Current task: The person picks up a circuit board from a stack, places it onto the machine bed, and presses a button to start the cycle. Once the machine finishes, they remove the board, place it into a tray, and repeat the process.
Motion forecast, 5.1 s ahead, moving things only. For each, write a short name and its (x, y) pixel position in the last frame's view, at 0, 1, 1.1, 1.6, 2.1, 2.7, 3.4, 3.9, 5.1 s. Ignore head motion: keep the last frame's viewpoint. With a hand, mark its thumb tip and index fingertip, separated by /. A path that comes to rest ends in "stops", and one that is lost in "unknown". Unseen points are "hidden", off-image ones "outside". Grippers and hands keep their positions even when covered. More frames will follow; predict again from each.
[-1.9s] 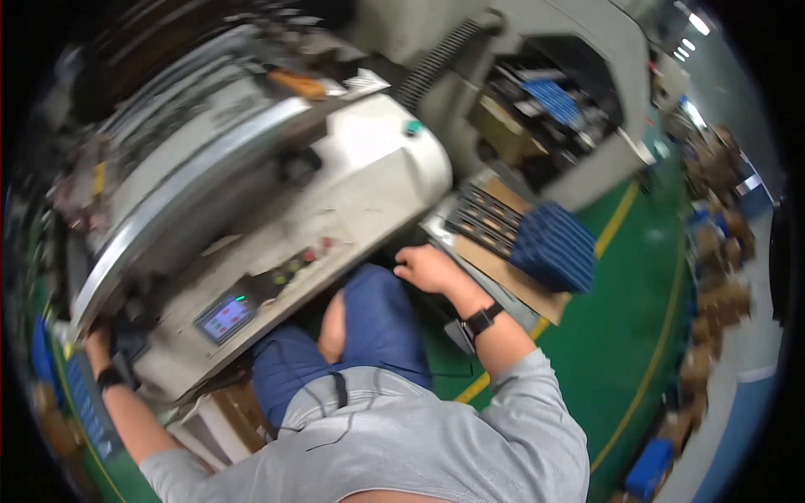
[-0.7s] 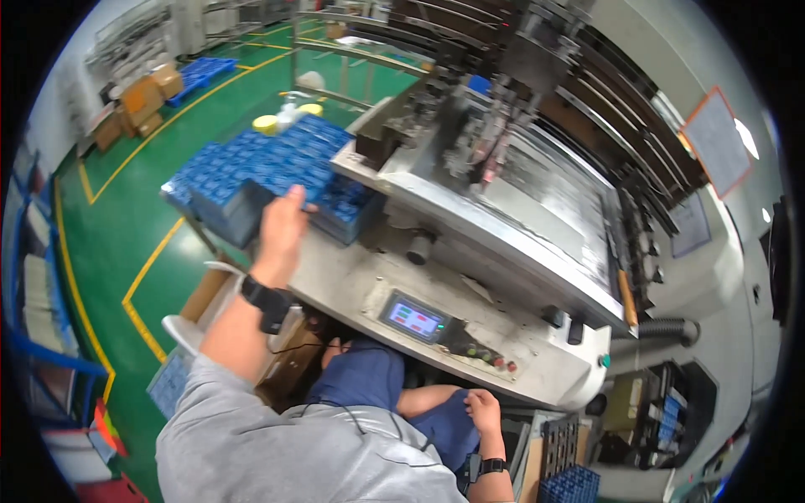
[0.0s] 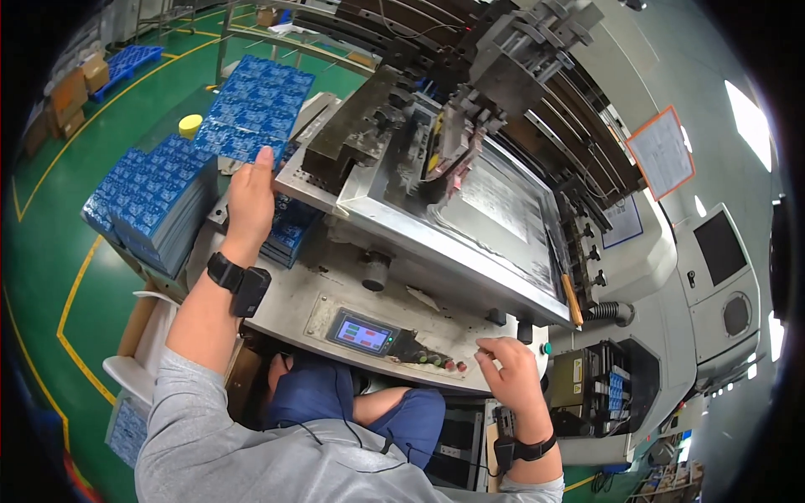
blue circuit board: hidden (456, 222) (456, 222) (456, 222) (456, 220) (513, 305) (521, 303) stops
blue circuit board: (255, 108) (258, 151) (256, 151) (256, 153) (259, 152) (245, 150) (335, 166) (450, 221) (439, 213)
left hand: (261, 149)/(277, 176) (270, 193)/(276, 217) (271, 191)/(273, 218) (269, 191)/(276, 215) (270, 189)/(278, 208) (263, 183)/(272, 200) (338, 193)/(337, 204) (445, 210)/(438, 220) (420, 237)/(417, 222)
right hand: (481, 355)/(482, 346) (493, 261)/(495, 263) (492, 259)/(494, 263) (493, 254)/(493, 258) (489, 249)/(490, 253) (546, 331)/(543, 338) (559, 315)/(556, 317) (483, 277)/(491, 266) (472, 268)/(482, 254)

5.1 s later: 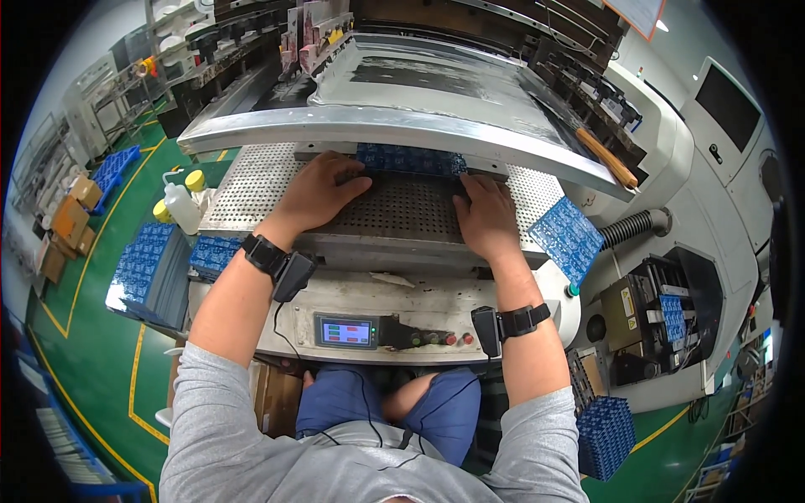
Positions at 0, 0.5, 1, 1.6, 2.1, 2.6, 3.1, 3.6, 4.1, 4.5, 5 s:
blue circuit board: (567, 238) (567, 238) (567, 238) (567, 238) (567, 238) (567, 238) (585, 229) (631, 310) (626, 418) (617, 419) (617, 422)
left hand: (363, 182)/(357, 168) (384, 210)/(384, 151) (387, 205)/(383, 152) (192, 212)/(189, 204) (246, 233)/(238, 212) (217, 204)/(214, 188) (218, 209)/(212, 195) (201, 205)/(199, 200) (192, 208)/(194, 201) stops
right hand: (460, 197)/(467, 175) (459, 197)/(465, 175) (463, 196)/(470, 177) (517, 324)/(520, 317) (559, 286)/(587, 276) (584, 298)/(591, 293) (625, 245)/(619, 252) (666, 337)/(661, 344) (647, 412)/(643, 419) (636, 420)/(632, 430) (633, 423)/(630, 435)

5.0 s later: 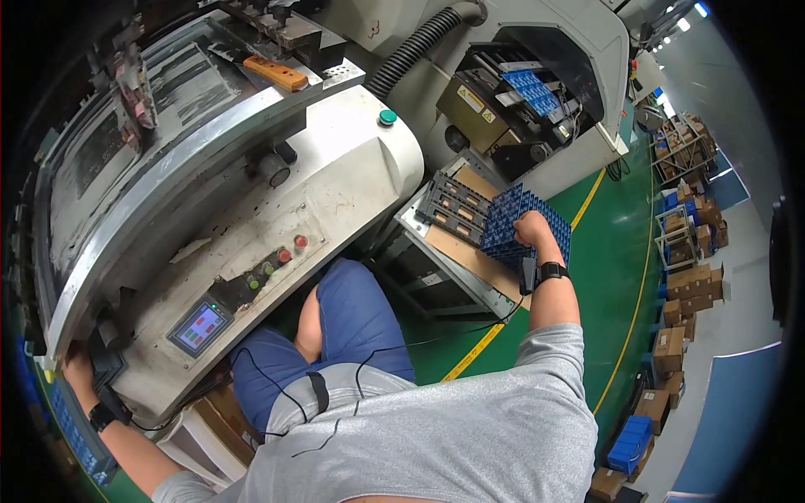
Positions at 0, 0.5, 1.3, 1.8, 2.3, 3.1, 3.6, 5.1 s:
blue circuit board: hidden hidden (85, 383) (85, 378) hidden (54, 340) (64, 338) (99, 245)
left hand: (79, 344)/(76, 339) (81, 337)/(78, 334) (80, 389)/(77, 399) (97, 392)/(120, 398) (41, 368)/(56, 371) (80, 341)/(90, 344) (85, 338)/(102, 344) (93, 275)/(96, 260)
right hand: (514, 224)/(517, 236) (514, 215)/(521, 222) (328, 272)/(334, 269) (332, 272)/(338, 269) (331, 281)/(335, 277) (230, 212)/(229, 208) (212, 125)/(225, 117) (242, 154)/(239, 140)

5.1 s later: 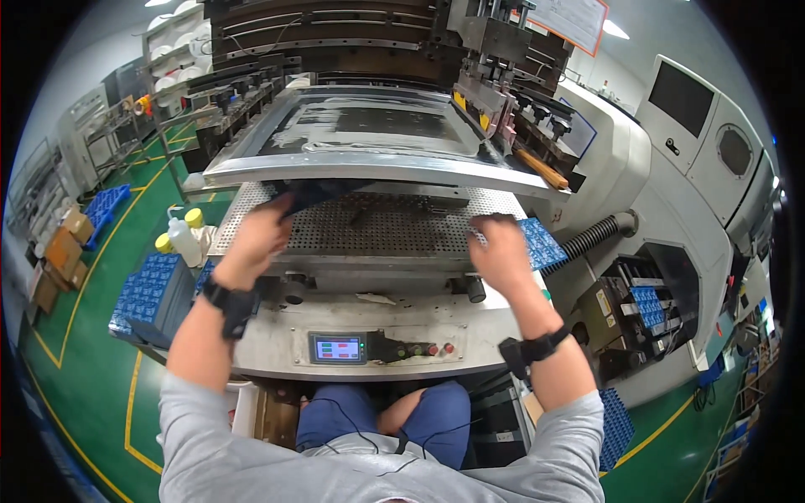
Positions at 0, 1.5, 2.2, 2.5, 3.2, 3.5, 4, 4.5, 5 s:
blue circuit board: (538, 244) (538, 244) (538, 244) (538, 244) (538, 244) (538, 244) (538, 244) (538, 244) (558, 229)
blue circuit board: (314, 194) (386, 190) (386, 192) (383, 190) (382, 194) (382, 194) (382, 194) hidden hidden
left hand: (285, 206)/(296, 201) (350, 224)/(345, 197) (356, 229)/(350, 197) (365, 233)/(360, 191) (355, 239)/(351, 196) (223, 236)/(200, 215) (240, 268)/(229, 246) (225, 243)/(222, 225) (222, 234)/(217, 219)
right hand: (473, 233)/(475, 222) (428, 220)/(430, 203) (428, 221)/(429, 203) (428, 220)/(429, 202) (426, 245)/(425, 231) (451, 396)/(449, 378) (519, 291)/(540, 285) (535, 303)/(554, 290) (568, 237)/(554, 235)

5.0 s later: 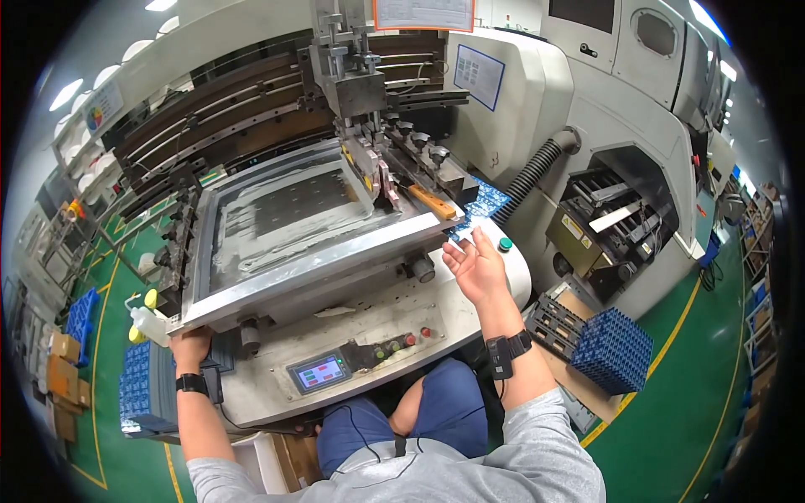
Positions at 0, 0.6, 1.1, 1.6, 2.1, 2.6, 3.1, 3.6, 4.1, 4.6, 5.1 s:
blue circuit board: (478, 210) (509, 211) (588, 205) (599, 220) (601, 222) (610, 214) (606, 221) stops
left hand: (209, 325)/(198, 315) (204, 327)/(194, 315) (184, 330)/(178, 323) (186, 324)/(182, 318) (184, 325)/(181, 322) (185, 325)/(181, 322) (194, 326)/(190, 321) (211, 320)/(199, 311) (210, 314)/(197, 305) (200, 310)/(189, 300) (204, 322)/(189, 312)
right hand: (480, 229)/(468, 229) (532, 233)/(530, 230) (600, 223)/(596, 222) (612, 235)/(608, 235) (614, 239)/(612, 239) (621, 235)/(618, 235) (597, 253)/(593, 255) (459, 356)/(458, 363) (420, 402)/(418, 401) (422, 408)/(417, 405) (437, 401)/(433, 399)

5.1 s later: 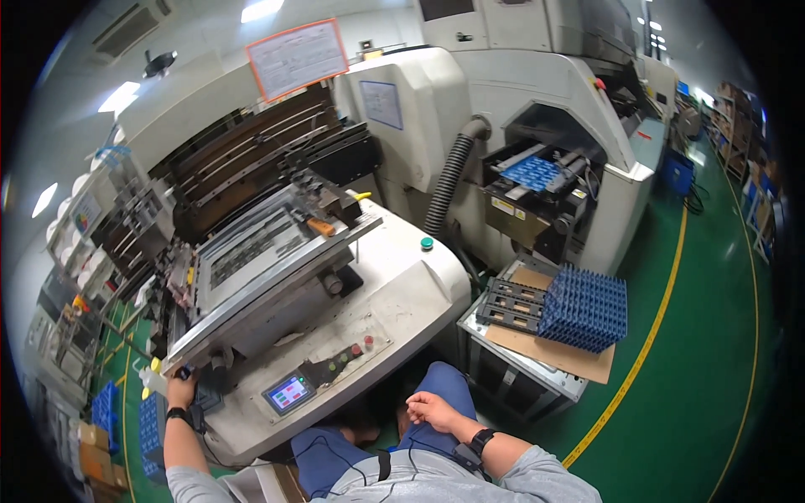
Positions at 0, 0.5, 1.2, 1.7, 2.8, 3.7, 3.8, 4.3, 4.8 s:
blue circuit board: hidden hidden (278, 276) (282, 266) (374, 244) (363, 250) stops
blue circuit board: hidden (213, 389) (230, 393) (229, 394) (180, 412) (275, 285) (269, 291) stops
left hand: (197, 370)/(185, 366) (214, 392)/(205, 393) (244, 404)/(261, 407) (244, 407)/(258, 407) (191, 424)/(202, 424) (243, 294)/(250, 299) (242, 300)/(247, 304) (259, 326)/(248, 312) (261, 329)/(248, 313)
right hand: (410, 404)/(407, 403) (401, 401)/(400, 401) (307, 261)/(312, 257) (315, 249)/(325, 248) (413, 222)/(417, 229) (303, 286)/(297, 268) stops

